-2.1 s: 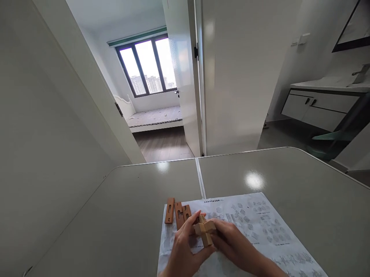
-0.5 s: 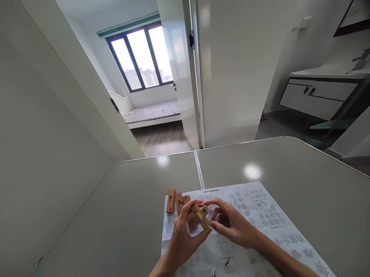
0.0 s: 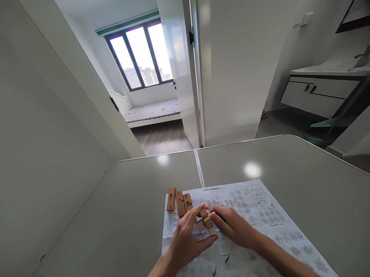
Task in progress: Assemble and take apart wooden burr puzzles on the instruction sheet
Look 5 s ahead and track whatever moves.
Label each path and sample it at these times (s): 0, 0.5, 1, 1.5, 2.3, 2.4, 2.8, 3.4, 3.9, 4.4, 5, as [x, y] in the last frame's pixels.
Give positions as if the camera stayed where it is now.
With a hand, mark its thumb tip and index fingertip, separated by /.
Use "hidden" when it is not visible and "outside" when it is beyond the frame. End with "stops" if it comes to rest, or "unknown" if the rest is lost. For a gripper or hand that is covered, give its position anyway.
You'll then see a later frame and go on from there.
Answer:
light wooden puzzle piece: [206, 222] [204, 222] [206, 225] [205, 222] [207, 234] [208, 234] [208, 232] [206, 227] [205, 225] [204, 222] [205, 225]
light wooden notched puzzle piece: [204, 223] [202, 224] [203, 225] [201, 222] [207, 232] [208, 232] [209, 231] [207, 225] [206, 222] [204, 220] [205, 225]
light wooden notched puzzle piece: [206, 220] [206, 220] [208, 222] [206, 220] [208, 232] [209, 232] [209, 230] [206, 223] [204, 220] [202, 218] [203, 222]
left hand: [211, 237]/[205, 206] [210, 235]/[204, 208] [210, 239]/[207, 211] [207, 235]/[204, 207] [227, 271]/[213, 218] [227, 270]/[214, 218] [210, 259]/[215, 213] [209, 246]/[212, 212] [212, 245]/[210, 210] [213, 240]/[206, 207] [202, 242]/[212, 212]
right hand: [209, 214]/[213, 225] [208, 214]/[208, 224] [210, 219]/[218, 229] [209, 215]/[212, 227] [213, 237]/[215, 252] [214, 240]/[216, 254] [212, 246]/[212, 260] [210, 238]/[210, 251] [207, 233]/[215, 250] [204, 230]/[213, 246] [206, 234]/[210, 260]

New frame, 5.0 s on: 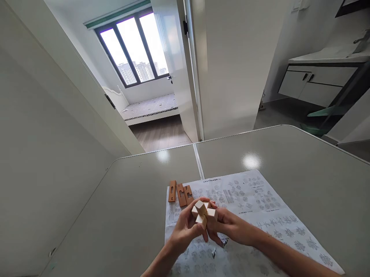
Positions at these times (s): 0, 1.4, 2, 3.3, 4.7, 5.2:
light wooden puzzle piece: [203, 213] [203, 214] [203, 219] [204, 212] [203, 201] [201, 205]
light wooden notched puzzle piece: [204, 212] [203, 214] [205, 218] [204, 212] [204, 201] [201, 204]
light wooden notched puzzle piece: [202, 210] [203, 211] [204, 216] [206, 210] [203, 200] [200, 202]
left hand: [202, 227]/[210, 201] [194, 220]/[212, 208] [195, 224]/[215, 214] [196, 198]/[215, 218] [203, 207]/[204, 196] [210, 211]/[203, 197]
right hand: [205, 221]/[209, 244] [211, 224]/[206, 234] [214, 229]/[204, 241] [210, 201]/[199, 201] [209, 199]/[207, 202] [208, 207]/[206, 212]

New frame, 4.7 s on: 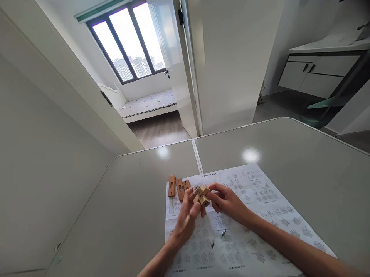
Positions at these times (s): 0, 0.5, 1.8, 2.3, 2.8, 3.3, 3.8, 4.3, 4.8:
light wooden puzzle piece: [201, 195] [199, 198] [198, 200] [198, 201] stops
light wooden notched puzzle piece: [202, 195] [199, 198] [198, 199] [198, 200] stops
left hand: [201, 200]/[202, 190] [208, 205]/[201, 191] [207, 204]/[198, 193] [208, 205]/[198, 194] [213, 212]/[199, 192] [214, 212]/[201, 191] [214, 210]/[201, 194] [212, 212]/[203, 195] [211, 212]/[201, 195]
right hand: [206, 193]/[205, 196] [205, 200]/[204, 206] [206, 201]/[197, 198] [206, 202]/[198, 199] [203, 206]/[202, 208] [204, 206]/[204, 205] [203, 206]/[206, 206] stops

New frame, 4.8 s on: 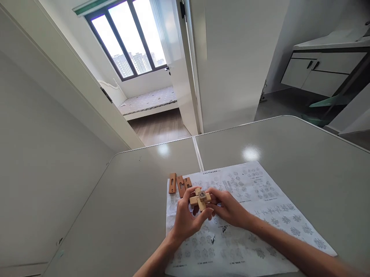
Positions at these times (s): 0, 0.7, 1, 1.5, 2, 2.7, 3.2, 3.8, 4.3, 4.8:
light wooden notched puzzle piece: [201, 197] [200, 198] [203, 206] [206, 198] [203, 195] [204, 196] [204, 198] [202, 195] [202, 196] [204, 198]
left hand: [211, 208]/[202, 192] [207, 204]/[200, 204] [201, 199]/[202, 211] [209, 211]/[199, 185] [210, 209]/[201, 187] [211, 212]/[201, 189] [210, 214]/[201, 190] [207, 209]/[201, 191] [207, 209]/[203, 193] [210, 211]/[204, 195]
right hand: [205, 204]/[206, 206] [201, 214]/[197, 190] [202, 223]/[195, 194] [207, 204]/[204, 198] [209, 192]/[201, 194] [205, 203]/[205, 205] [205, 205]/[209, 208] [204, 205]/[203, 205] [205, 207]/[205, 207] [206, 208]/[207, 210]

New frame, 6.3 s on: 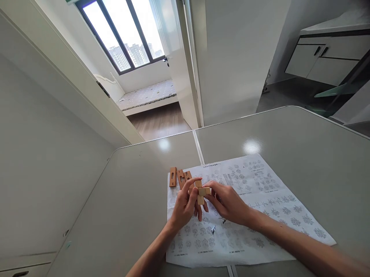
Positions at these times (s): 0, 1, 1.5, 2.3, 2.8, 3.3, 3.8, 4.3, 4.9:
light wooden puzzle piece: [199, 193] [199, 188] [196, 185] [198, 187] [197, 189] [189, 187] hidden hidden [188, 188]
light wooden notched puzzle piece: [203, 191] [204, 189] [202, 187] [204, 174] [204, 174] [202, 175] [198, 183] [197, 190] [198, 197]
light wooden notched puzzle piece: [203, 192] [202, 189] [200, 187] [209, 173] [208, 173] [207, 173] [202, 181] [204, 190] [207, 190]
left hand: [196, 188]/[202, 179] [198, 187]/[202, 184] [195, 185]/[199, 183] [198, 187]/[198, 190] [198, 188]/[195, 193] [191, 187]/[187, 189] [196, 186]/[195, 179] [197, 191]/[198, 192] [201, 196]/[195, 202]
right hand: [206, 195]/[203, 194] [208, 192]/[205, 190] [209, 189]/[204, 187] [209, 179]/[209, 181] [209, 178]/[210, 182] [208, 179]/[210, 183] [205, 187]/[208, 191] [207, 200]/[205, 207] [203, 197]/[212, 198]

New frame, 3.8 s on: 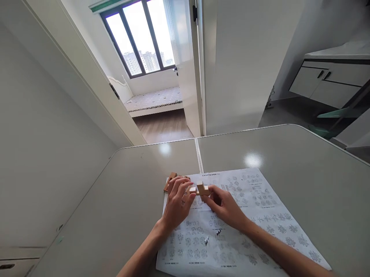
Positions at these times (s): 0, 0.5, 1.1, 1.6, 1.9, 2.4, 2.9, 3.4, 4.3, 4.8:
light wooden notched puzzle piece: [197, 191] [195, 197] [195, 205] [198, 210] [195, 197] [192, 199] stops
light wooden notched puzzle piece: [201, 189] [202, 198] [205, 199] [206, 193] [207, 188] [204, 198] [200, 199] [199, 204] [195, 203] [195, 203]
left hand: [194, 193]/[194, 186] [195, 198]/[196, 199] [198, 204]/[192, 209] [201, 208]/[194, 214] [196, 199]/[191, 202] [194, 203]/[188, 207] [182, 186]/[182, 197] [168, 184]/[161, 196] [162, 181]/[154, 192] [160, 180]/[153, 192]
right hand: [203, 195]/[205, 199] [204, 208]/[202, 215] [200, 204]/[209, 207] [206, 198]/[215, 202] [204, 195]/[216, 202] [203, 201]/[213, 208] [200, 201]/[210, 209] [201, 198]/[206, 207] [212, 191]/[227, 199] [216, 187]/[233, 196]

